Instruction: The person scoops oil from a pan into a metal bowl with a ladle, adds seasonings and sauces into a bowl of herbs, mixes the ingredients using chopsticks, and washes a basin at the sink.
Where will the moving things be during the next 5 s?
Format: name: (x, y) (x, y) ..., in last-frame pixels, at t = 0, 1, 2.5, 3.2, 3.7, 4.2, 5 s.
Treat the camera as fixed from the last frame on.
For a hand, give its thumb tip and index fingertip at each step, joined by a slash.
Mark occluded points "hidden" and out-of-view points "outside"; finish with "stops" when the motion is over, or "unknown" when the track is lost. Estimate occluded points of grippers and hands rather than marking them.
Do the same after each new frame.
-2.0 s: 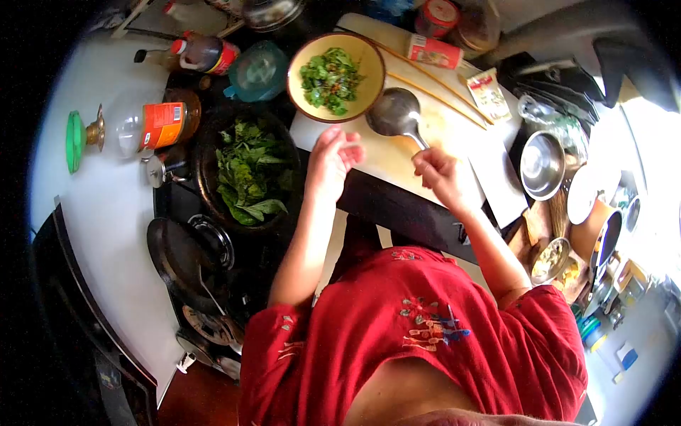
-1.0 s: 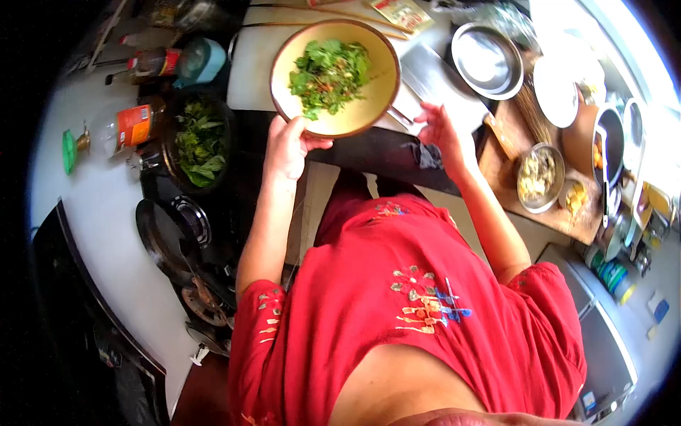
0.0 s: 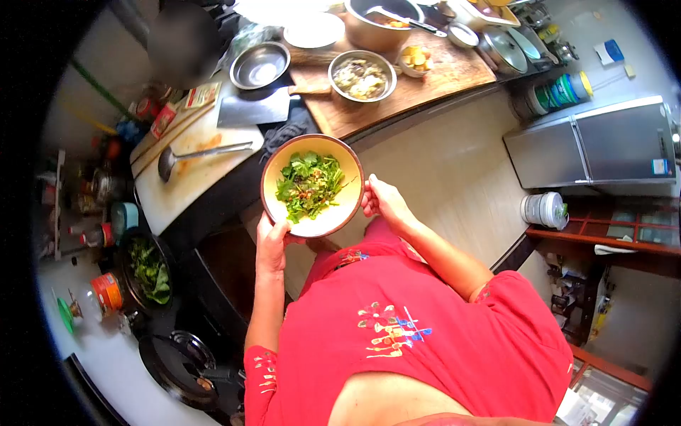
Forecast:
yellow bowl of chopped herbs: (313, 185) (495, 109) (454, 56) stops
left hand: (287, 220)/(289, 202) (484, 118)/(480, 116) (526, 51)/(518, 47) (556, 54)/(548, 43) (545, 36)/(539, 32) stops
right hand: (374, 176)/(359, 189) (524, 163)/(513, 165) (537, 66)/(536, 72) (554, 63)/(551, 61) (553, 12)/(551, 11) outside outside

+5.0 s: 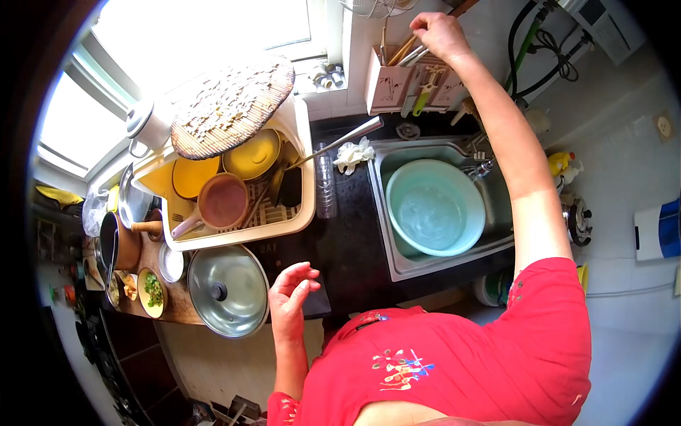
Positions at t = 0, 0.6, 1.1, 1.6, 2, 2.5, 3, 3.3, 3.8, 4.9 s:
yellow bowl of chopped herbs: (151, 292) (151, 292) (151, 292) (151, 292) (151, 292) (151, 296) (145, 324) (136, 339) (132, 349) (136, 361)
pair of wooden chopsticks: (403, 49) (387, 156) (233, 358) (177, 392) (135, 314) (136, 303) (135, 334) (125, 353) (119, 352) (122, 368)
left hand: (308, 283)/(306, 265) (339, 309)/(323, 218) (233, 359)/(223, 345) (190, 403)/(167, 389) (151, 339)/(154, 332) (151, 315)/(154, 307) (145, 341)/(147, 332) (139, 355)/(140, 348) (136, 366)/(137, 359) (143, 379)/(142, 370)
right hand: (414, 29)/(414, 24) (511, 199)/(524, 196) (233, 379)/(221, 356) (165, 398)/(170, 397) (132, 316)/(133, 310) (131, 304)/(133, 302) (131, 335)/(131, 332) (122, 354)/(122, 353) (114, 351)/(117, 350) (117, 369)/(118, 366)

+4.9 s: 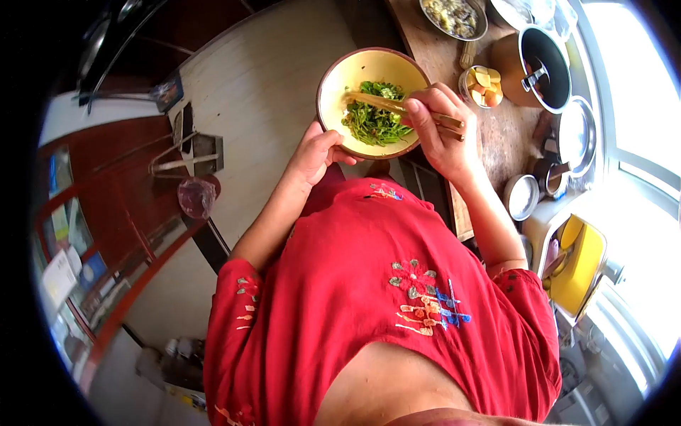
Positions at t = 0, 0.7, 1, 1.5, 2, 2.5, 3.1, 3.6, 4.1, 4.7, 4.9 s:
yellow bowl of chopped herbs: (375, 103) (342, 201) (276, 234) (240, 253) (244, 251) (249, 247) (247, 247) (242, 244) (244, 236) (239, 230) (246, 232)
pair of wooden chopsticks: (404, 111) (409, 230) (309, 257) (251, 282) (280, 245) (282, 259) (264, 258) (273, 231) (252, 249) (263, 244) (239, 258)
left hand: (342, 133)/(350, 116) (313, 234)/(314, 206) (265, 265)/(262, 239) (238, 281)/(235, 259) (243, 280)/(239, 258) (245, 277)/(242, 255) (241, 276)/(239, 254) (238, 274)/(235, 251) (238, 268)/(237, 245) stops
right hand: (411, 102)/(415, 105) (424, 224)/(421, 210) (305, 252)/(312, 245) (241, 282)/(249, 268) (277, 234)/(280, 230) (280, 252)/(282, 238) (263, 250)/(267, 243) (272, 217)/(277, 215) (248, 239)/(254, 234) (261, 232)/(268, 228) (237, 252)/(240, 244)

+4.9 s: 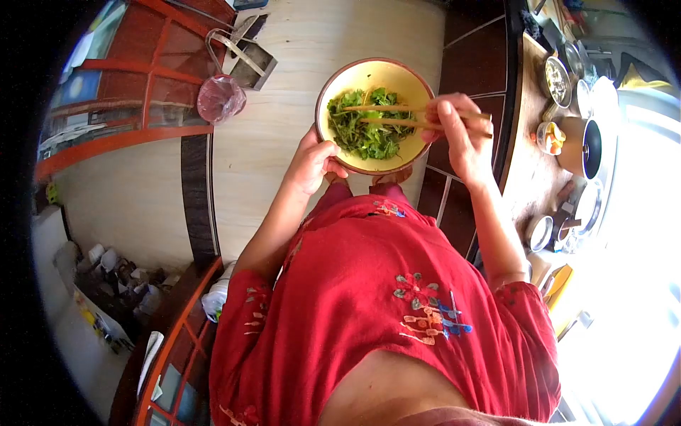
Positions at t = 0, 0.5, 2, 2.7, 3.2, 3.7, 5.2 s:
yellow bowl of chopped herbs: (376, 116) (369, 119) (373, 124) (373, 124) (366, 118) (369, 114) (355, 119)
pair of wooden chopsticks: (419, 117) (450, 133) (446, 126) (443, 124) (456, 133) (465, 141) (441, 141)
left hand: (335, 146)/(340, 122) (331, 151)/(337, 127) (335, 151)/(340, 132) (333, 151)/(339, 131) (330, 146)/(334, 124) (330, 144)/(336, 122) (317, 149)/(318, 118)
right hand: (448, 106)/(436, 106) (472, 122)/(459, 126) (463, 115)/(454, 116) (457, 114)/(447, 113) (486, 120)/(468, 123) (497, 126)/(476, 129) (466, 127)/(454, 131)

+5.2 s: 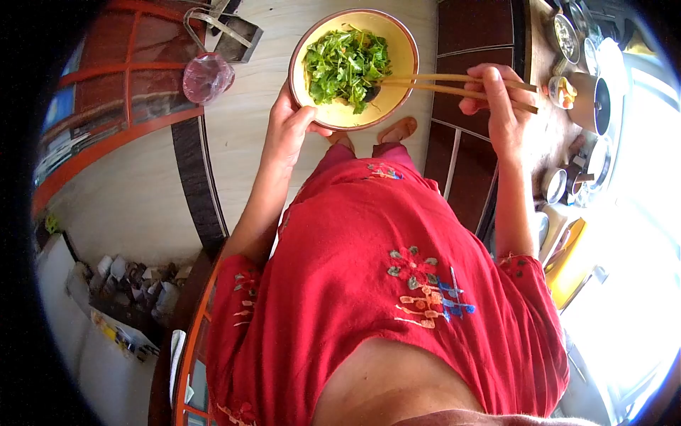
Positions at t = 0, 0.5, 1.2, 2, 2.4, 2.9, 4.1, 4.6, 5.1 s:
yellow bowl of chopped herbs: (353, 69) (344, 66) (353, 67) (414, 14) outside outside hidden hidden hidden
pair of wooden chopsticks: (458, 85) (448, 77) (417, 78) (497, 14) outside outside hidden hidden hidden
left hand: (313, 106)/(311, 74) (307, 104)/(309, 79) (313, 100)/(319, 78) (380, 27)/(380, 18) outside outside unknown
right hand: (486, 69)/(471, 74) (493, 71)/(471, 67) (450, 65)/(431, 66) (520, 6)/(504, 10) outside outside unknown

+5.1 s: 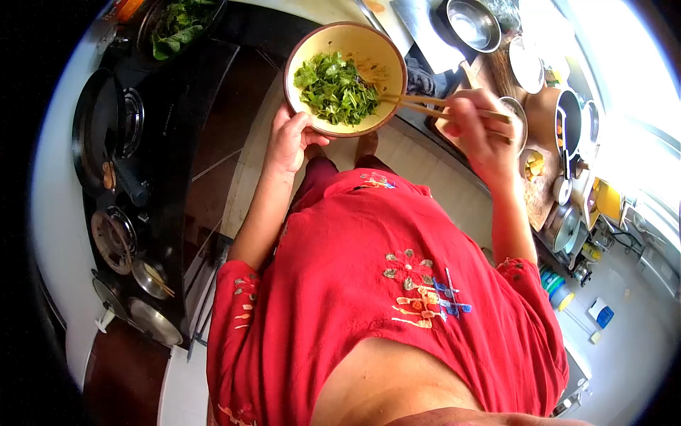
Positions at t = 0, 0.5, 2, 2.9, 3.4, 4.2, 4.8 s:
yellow bowl of chopped herbs: (345, 79) (323, 67) (361, 18) (333, 10) (323, 11) outside outside
pair of wooden chopsticks: (443, 109) (390, 81) (451, 12) outside outside outside outside
left hand: (310, 114)/(314, 91) (285, 99)/(290, 77) (322, 35)/(325, 25) (295, 32)/(301, 23) (293, 37)/(300, 29) outside outside
right hand: (457, 103)/(452, 103) (404, 68)/(398, 73) (470, 3)/(459, 9) outside outside outside outside

